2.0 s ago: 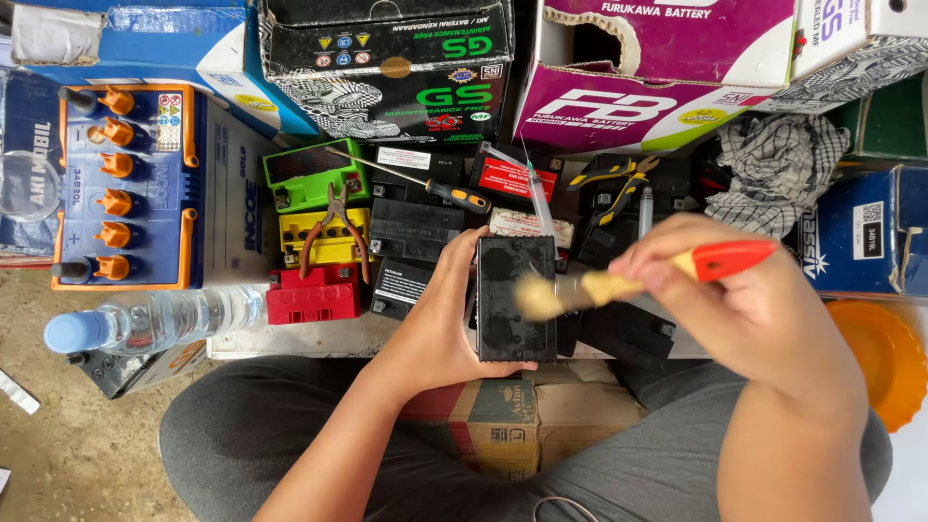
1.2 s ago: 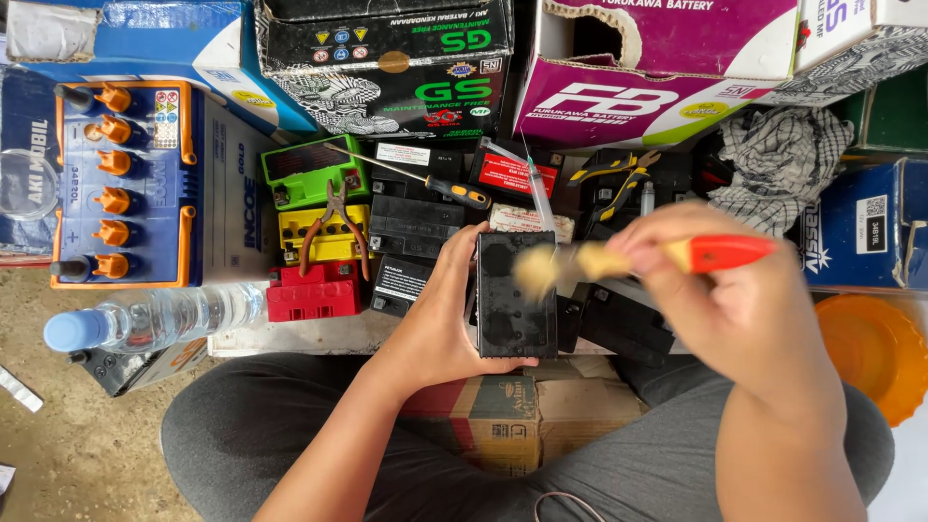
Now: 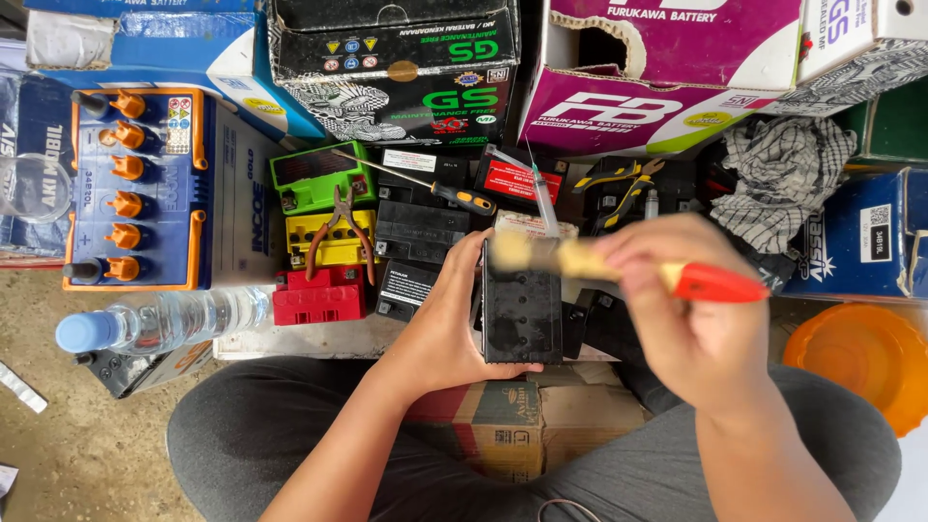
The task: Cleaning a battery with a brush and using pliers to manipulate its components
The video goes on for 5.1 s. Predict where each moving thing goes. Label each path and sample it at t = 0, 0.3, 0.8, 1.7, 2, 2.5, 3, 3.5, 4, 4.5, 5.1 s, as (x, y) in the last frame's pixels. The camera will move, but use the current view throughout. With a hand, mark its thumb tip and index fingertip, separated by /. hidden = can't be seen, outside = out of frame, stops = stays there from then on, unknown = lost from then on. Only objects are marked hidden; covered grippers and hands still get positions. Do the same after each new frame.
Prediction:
paintbrush with red-tipped wooden handle: (628, 268) (607, 276) (612, 274) (605, 262) (602, 317) (587, 319) (599, 296) (609, 280) (611, 252) (607, 259) (597, 299)
right hand: (633, 260)/(612, 264) (605, 270)/(586, 264) (614, 265)/(590, 264) (607, 257)/(588, 253) (606, 314)/(588, 323) (587, 311)/(570, 320) (600, 293)/(583, 296) (610, 274)/(587, 272) (616, 246)/(599, 244) (612, 252)/(595, 250) (601, 299)/(581, 308)

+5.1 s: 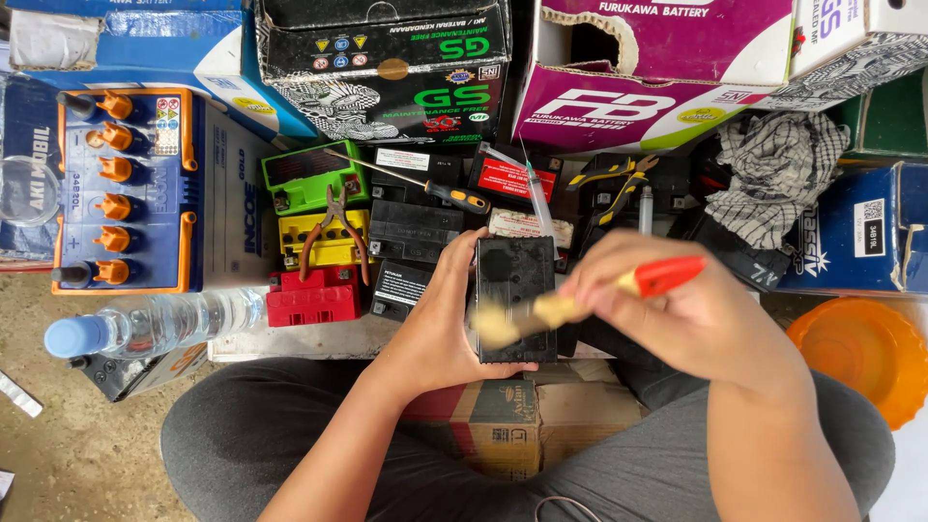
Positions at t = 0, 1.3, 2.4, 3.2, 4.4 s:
paintbrush with red-tipped wooden handle: (589, 297) (629, 232) (688, 215) (629, 359) (548, 341)
small black battery with warning and QR labels: (516, 300) (515, 300) (523, 308) (531, 316) (520, 313)
left hand: (532, 371)/(486, 233) (527, 376)/(485, 229) (512, 379)/(498, 242) (506, 366)/(554, 253) (512, 386)/(489, 238)
right hand: (593, 297)/(573, 306) (638, 219)/(621, 225) (697, 199)/(681, 207) (625, 371)/(605, 374) (537, 342)/(533, 342)

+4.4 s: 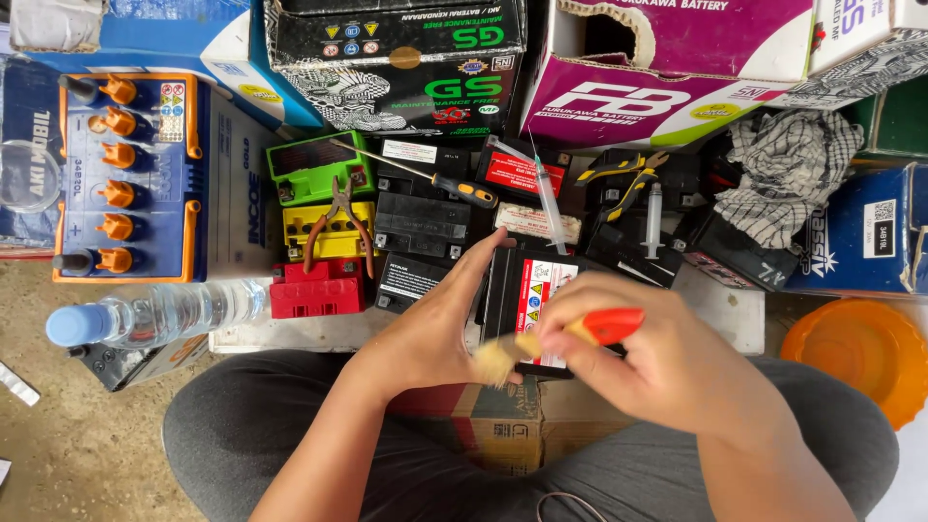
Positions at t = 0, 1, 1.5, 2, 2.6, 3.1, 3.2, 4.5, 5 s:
paintbrush with red-tipped wooden handle: (561, 339) (575, 348) (590, 345) (588, 336) (566, 323) (573, 350) (581, 316) (709, 254) (717, 248)
right hand: (550, 340)/(545, 340) (568, 352)/(557, 355) (579, 350)/(557, 348) (577, 346)/(563, 337) (560, 322)/(546, 315) (560, 362)/(547, 360) (578, 317)/(565, 318) (707, 233)/(682, 256) (715, 236)/(698, 251)

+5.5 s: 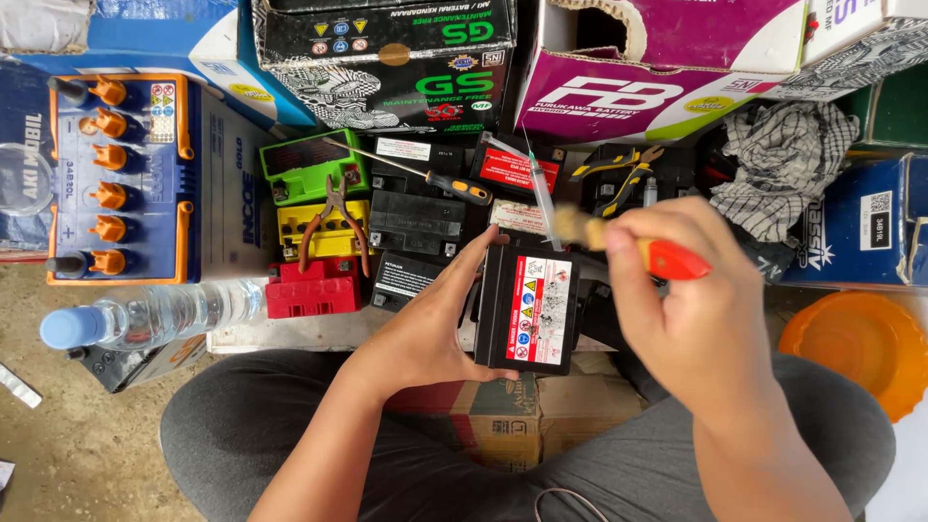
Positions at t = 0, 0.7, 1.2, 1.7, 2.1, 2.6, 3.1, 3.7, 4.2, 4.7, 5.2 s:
paintbrush with red-tipped wooden handle: (632, 244) (621, 259) (594, 251) (607, 243) (645, 241) (677, 248) (651, 346) (622, 311) (627, 269) (613, 366) (583, 374)
left hand: (510, 384)/(488, 231) (510, 387)/(489, 231) (510, 378)/(494, 235) (505, 379)/(500, 238) (492, 380)/(497, 240) (509, 389)/(500, 232) (526, 392)/(537, 246) (535, 394)/(488, 224) (530, 393)/(511, 241) stops
right hand: (621, 234)/(616, 230) (618, 247)/(606, 248) (585, 249)/(578, 246) (604, 236)/(593, 232) (642, 229)/(629, 230) (664, 241)/(646, 238) (638, 343)/(618, 351) (617, 303)/(598, 313) (617, 259)/(605, 257) (605, 375)/(583, 375) (565, 389)/(557, 380)

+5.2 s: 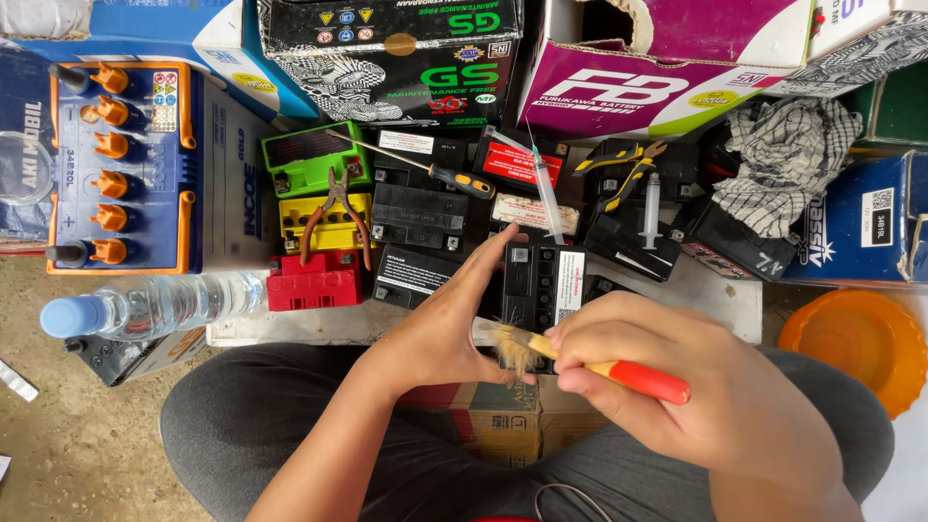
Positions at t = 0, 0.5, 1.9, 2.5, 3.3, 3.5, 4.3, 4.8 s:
paintbrush with red-tipped wooden handle: (589, 364) (614, 381) (577, 392) (607, 439) (604, 399) (622, 421) (634, 255) (658, 301)
left hand: (528, 387)/(511, 229) (527, 385)/(511, 227) (522, 383)/(510, 226) (508, 378)/(511, 231) (527, 386)/(512, 227) stops
right hand: (571, 378)/(562, 370) (609, 405)/(586, 394) (570, 416)/(566, 423) (594, 463)/(607, 478) (584, 427)/(568, 407) (603, 448)/(594, 451) (626, 247)/(612, 246) (648, 310)/(619, 301)

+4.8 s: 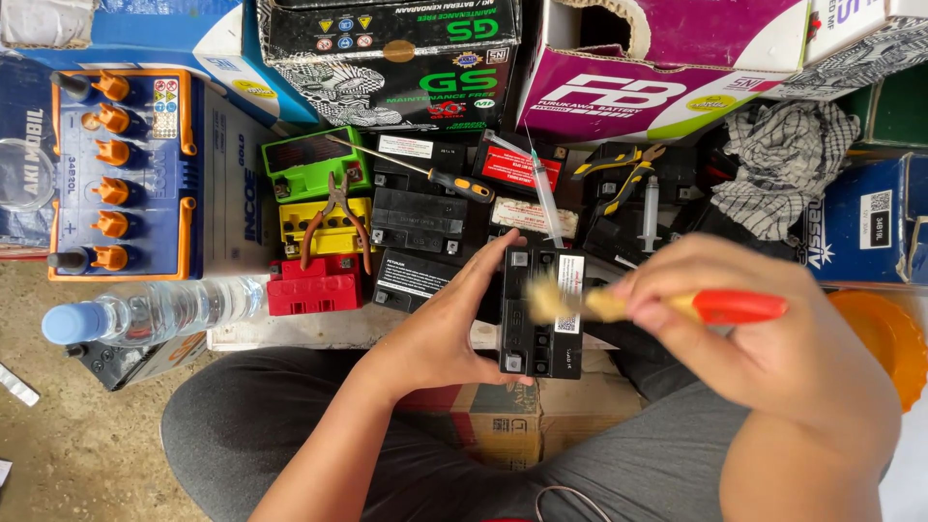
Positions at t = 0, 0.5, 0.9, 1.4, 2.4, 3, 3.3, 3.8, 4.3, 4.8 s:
paintbrush with red-tipped wooden handle: (657, 304) (709, 229) (652, 342) (644, 320) (654, 261) (666, 248) (656, 248) (663, 245) (625, 260) (608, 304)
right hand: (647, 313)/(619, 304) (698, 217)/(688, 220) (654, 347)/(627, 348) (648, 310)/(626, 317) (660, 244)/(632, 262) (673, 232)/(645, 245) (666, 223)/(640, 235) (673, 223)/(647, 239) (627, 240)/(600, 253) (603, 296)/(587, 306)

